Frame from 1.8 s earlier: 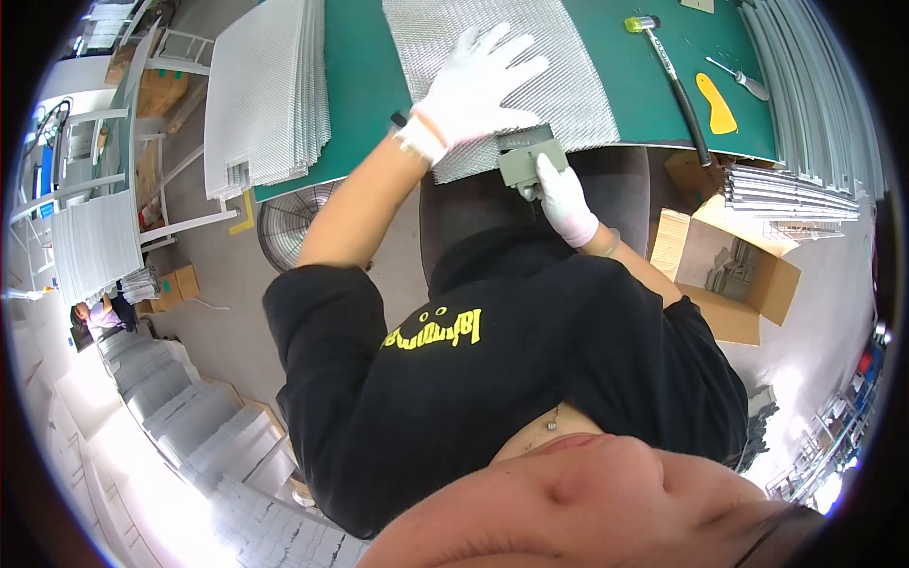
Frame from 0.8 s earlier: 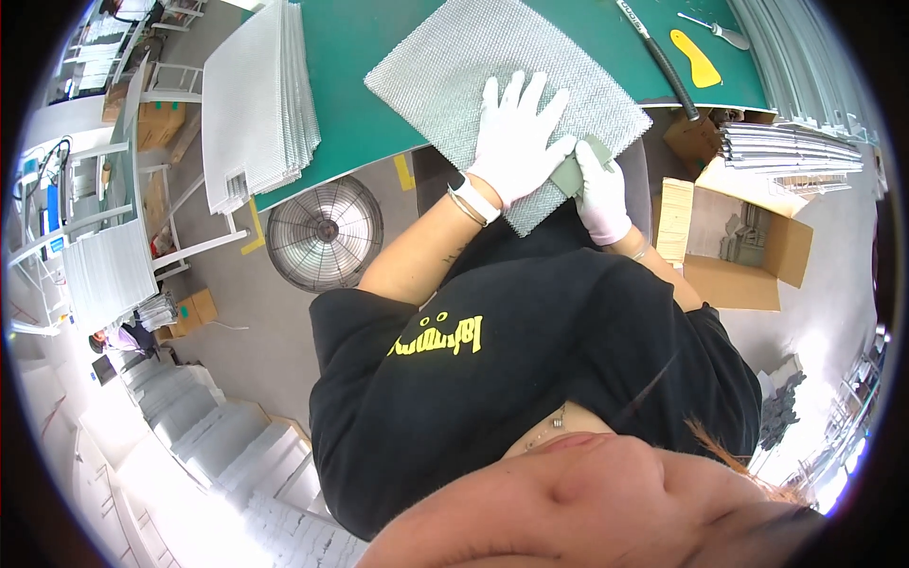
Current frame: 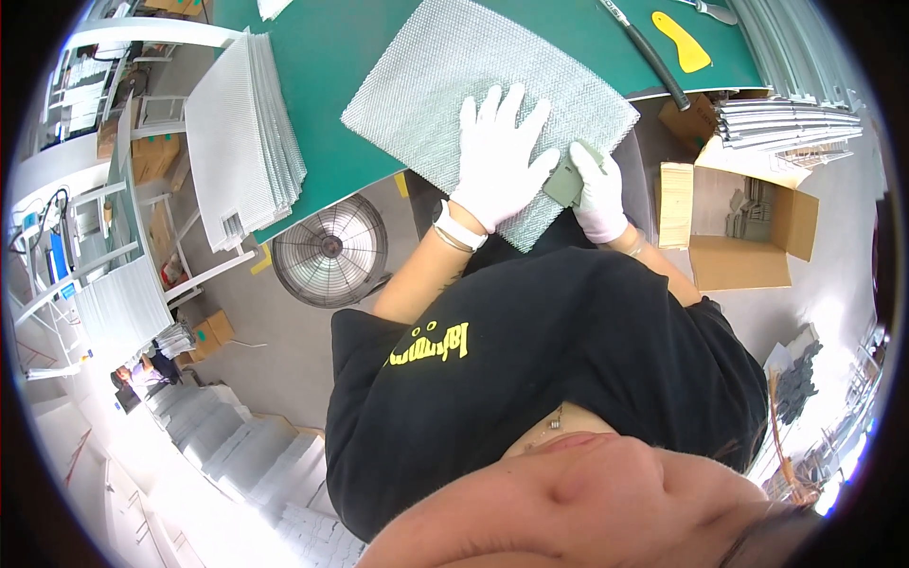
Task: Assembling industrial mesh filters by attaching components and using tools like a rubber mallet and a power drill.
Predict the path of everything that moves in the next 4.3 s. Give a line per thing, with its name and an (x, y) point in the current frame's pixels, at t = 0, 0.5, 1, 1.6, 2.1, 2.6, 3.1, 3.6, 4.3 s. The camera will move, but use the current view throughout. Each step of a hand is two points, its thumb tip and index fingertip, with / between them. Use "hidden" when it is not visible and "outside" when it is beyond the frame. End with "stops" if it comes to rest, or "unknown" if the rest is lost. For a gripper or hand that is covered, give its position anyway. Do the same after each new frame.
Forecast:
silver mesh filter sheet: (483, 114) (486, 112) (487, 111) (487, 111) (487, 109) (483, 100) (477, 96) stops
gray-green plastic latch: (571, 175) (564, 178) (562, 178) (560, 177) (558, 174) (552, 164) (546, 162) (552, 160) (556, 152)
left hand: (554, 154)/(544, 102) (546, 160)/(544, 106) (545, 169)/(549, 111) (543, 167)/(550, 114) (541, 164)/(546, 113) (533, 145)/(541, 101) (532, 140)/(535, 94) stops
right hand: (574, 149)/(566, 147) (571, 147)/(560, 155) (576, 140)/(564, 152) (577, 144)/(562, 156) (579, 145)/(556, 151) (549, 146)/(543, 142) (564, 129)/(547, 128) (558, 141)/(543, 144) (543, 143)/(540, 137)

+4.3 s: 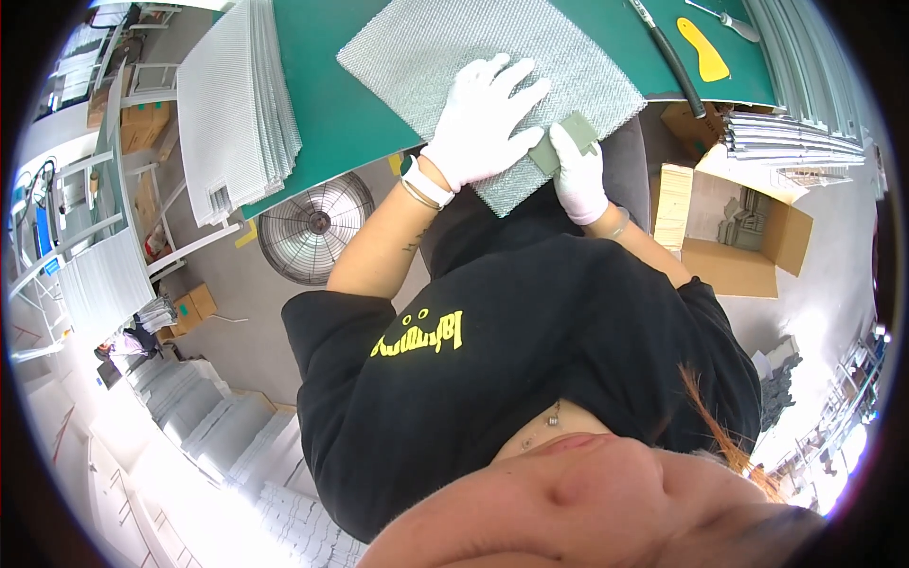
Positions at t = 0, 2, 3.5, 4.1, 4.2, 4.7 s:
silver mesh filter sheet: (486, 78) (490, 122) (495, 120) (491, 125) (475, 116) (465, 48)
gray-green plastic latch: (562, 145) (437, 204) (447, 204) (440, 202) (423, 199) (523, 132)
yellow plastic scraper: (704, 51) (700, 52) (395, 179) (662, 9) (713, 40) (729, 51)
left hand: (536, 131)/(544, 83) (447, 213)/(445, 198) (438, 188)/(451, 173) (439, 193)/(448, 185) (437, 198)/(440, 186) (508, 132)/(501, 81)
right hand: (551, 134)/(548, 129) (701, 51)/(707, 26) (465, 150)/(443, 127) (693, 17)/(701, 2) (737, 47)/(750, 38) (732, 82)/(744, 70)

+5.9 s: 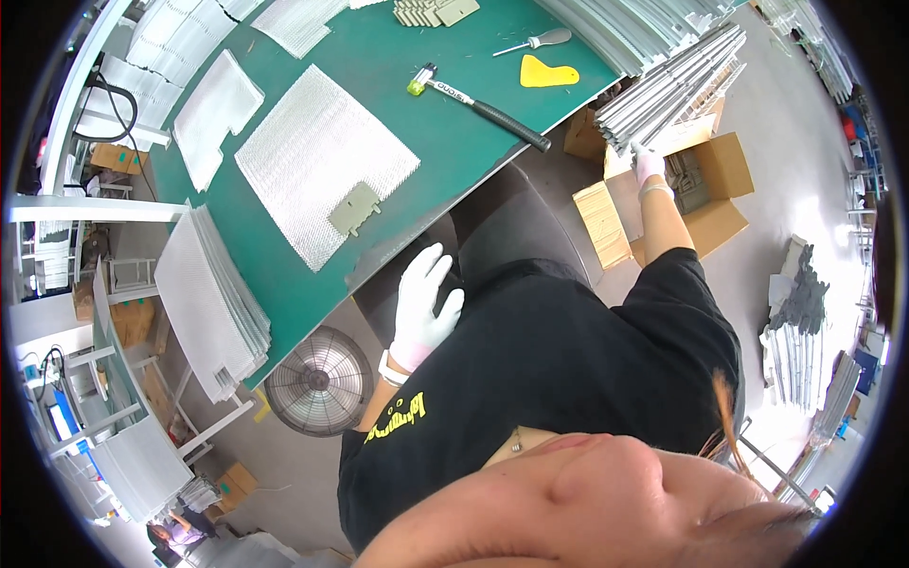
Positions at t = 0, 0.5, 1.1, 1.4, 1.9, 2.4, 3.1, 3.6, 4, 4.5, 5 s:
silver mesh filter sheet: (324, 163) (324, 163) (324, 163) (324, 163) (336, 185) (316, 166) (313, 162) (321, 164) (312, 166) (300, 132) (251, 174)
gray-green plastic latch: (354, 209) (354, 209) (354, 209) (354, 209) (363, 248) (340, 207) (336, 201) (353, 198) (346, 202) (358, 199) (351, 266)
aluminum frame strip: (625, 142) (564, 188) (427, 318) (550, 232) (487, 239) (498, 248) (506, 255) (526, 232) (504, 221) (524, 244) (498, 272)
left hand: (462, 294)/(452, 258) (522, 240)/(526, 224) (258, 376)/(282, 345) (377, 324)/(396, 317) (419, 258)/(434, 236) (378, 160)/(392, 143) (404, 146)/(396, 137) (399, 201)/(412, 182) (283, 257)/(290, 232) (297, 273)/(249, 263) (291, 350)/(283, 345)
right hand: (632, 140)/(636, 142) (571, 162)/(564, 174) (683, 128)/(675, 126) (596, 32)/(572, 42) (404, 168)/(407, 187) (452, 201)/(439, 174) (453, 207)/(441, 177) (397, 148)/(395, 138) (403, 152)/(401, 155) (438, 141)/(414, 124) (443, 188)/(395, 160)

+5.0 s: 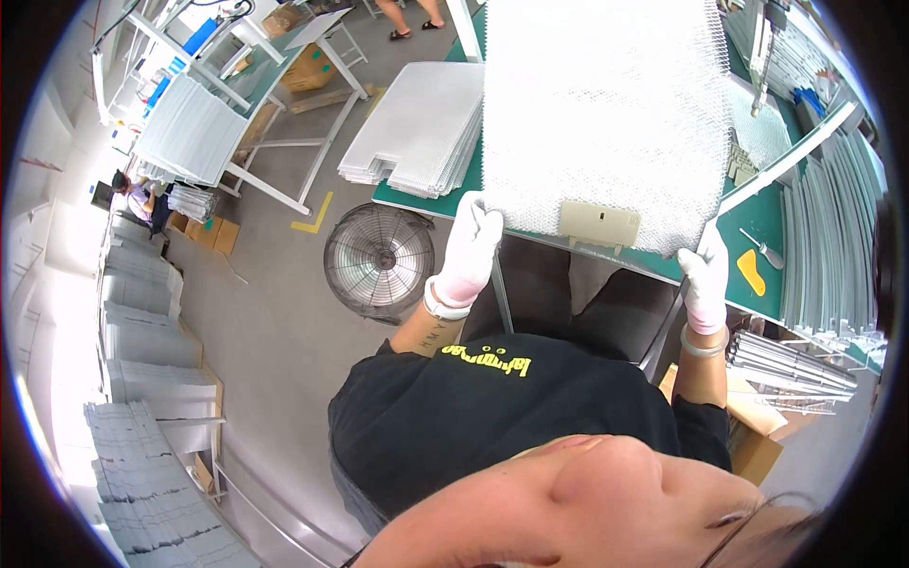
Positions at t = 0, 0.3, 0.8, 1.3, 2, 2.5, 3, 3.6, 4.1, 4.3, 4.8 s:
silver mesh filter sheet: (604, 114) (573, 70) (640, 5) (677, 8) (688, 21) (687, 14) (685, 30) (679, 47) (657, 77) (661, 94) (652, 120)
gray-green plastic latch: (598, 224) (572, 188) (632, 129) (653, 116) (664, 123) (666, 117) (661, 123) (656, 135) (636, 165) (641, 168) (640, 178)
aluminum frame strip: (665, 324) (567, 319) (579, 265) (602, 229) (610, 222) (603, 224) (601, 222) (606, 217) (615, 219) (617, 214) (619, 207)
left hand: (497, 212)/(496, 203) (458, 187)/(458, 173) (503, 128)/(497, 105) (543, 110)/(532, 76) (543, 96)/(538, 70) (558, 98)/(543, 90) (553, 98)/(551, 77) (558, 116)/(554, 100) (552, 126)/(549, 90) (557, 94)/(542, 97) (539, 123)/(513, 135)
right hand: (682, 254)/(677, 212) (676, 202)/(680, 176) (733, 151)/(730, 145) (744, 153)/(746, 178) (746, 179)/(748, 176) (746, 171)/(744, 181) (739, 175)/(741, 185) (734, 172)/(734, 169) (725, 162)/(732, 157) (731, 154)/(739, 184) (735, 187)/(743, 212)

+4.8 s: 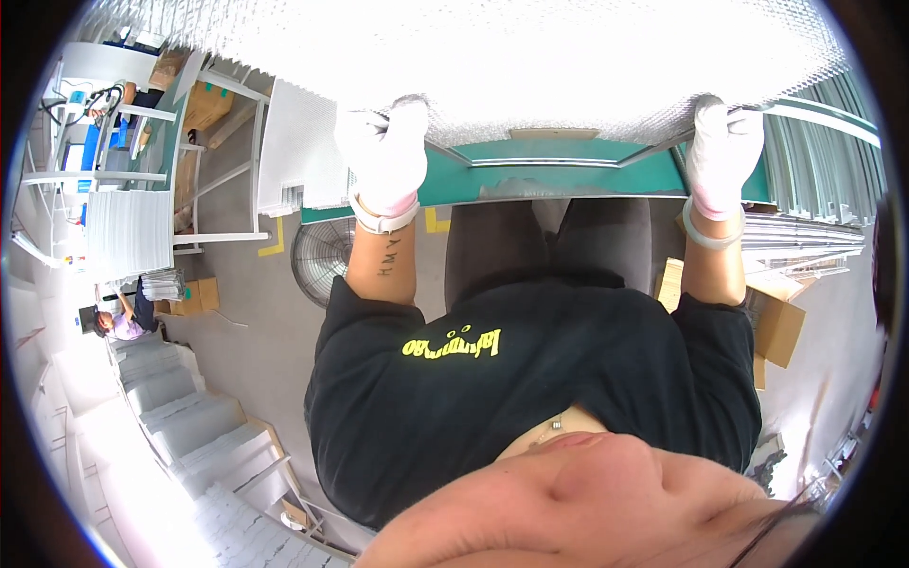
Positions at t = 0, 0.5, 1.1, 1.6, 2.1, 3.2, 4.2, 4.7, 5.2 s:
silver mesh filter sheet: (547, 50) (544, 58) (556, 106) (569, 97) (582, 239) (569, 153) (570, 277) (577, 248) (535, 159)
gray-green plastic latch: (552, 133) (548, 141) (549, 147) (550, 153) (542, 148) (549, 123) (560, 169) (556, 155) (525, 135)
aluminum frame strip: (544, 162) (543, 161) (541, 162) (549, 158) (537, 141) (548, 122) (558, 159) (553, 149) (521, 135)
left hand: (413, 99)/(390, 124) (441, 115)/(436, 95) (487, 166)/(486, 135) (398, 114)/(386, 67) (444, 298)/(499, 279) (459, 164)/(451, 150) (505, 208)/(529, 182) (458, 262)/(486, 227) (429, 170)/(425, 165)
right hand: (687, 88)/(705, 116) (648, 98)/(652, 89) (608, 153)/(611, 121) (713, 73)/(701, 43) (758, 307)/(730, 255) (751, 176)/(727, 184) (685, 341)/(696, 312) (694, 296)/(703, 271) (726, 181)/(710, 190)

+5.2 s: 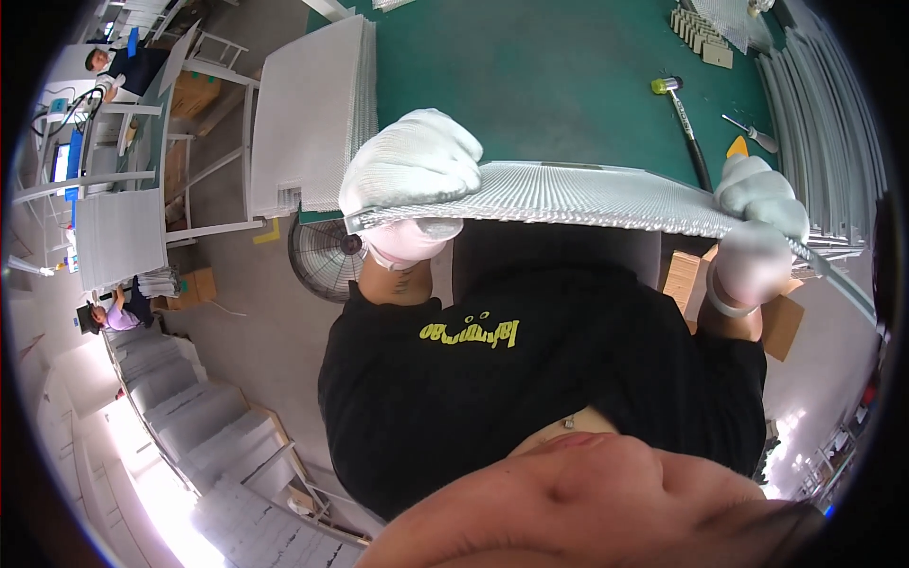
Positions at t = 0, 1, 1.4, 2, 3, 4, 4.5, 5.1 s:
silver mesh filter sheet: (582, 196) (612, 121) (604, 135) (587, 133) (578, 127) (567, 110) (583, 119) (568, 158)
gray-green plastic latch: (572, 166) (600, 194) (588, 203) (571, 204) (564, 201) (558, 193) (568, 193) (567, 196)
aluminum frame strip: (568, 165) (597, 203) (586, 210) (571, 211) (564, 210) (555, 202) (566, 200) (563, 203)
left hand: (468, 215)/(452, 189) (459, 83)/(451, 76) (483, 75)/(462, 56) (460, 62)/(361, 23) (473, 49)/(373, 22) (442, 35)/(414, 7) (446, 49)/(407, 21) (429, 66)/(410, 46)
right hand: (771, 239)/(744, 228) (773, 127)/(746, 80) (715, 96)/(659, 50) (700, 102)/(593, 48) (673, 80)/(596, 22) (664, 60)/(586, 18) (705, 84)/(655, 13) (492, 92)/(511, 60)

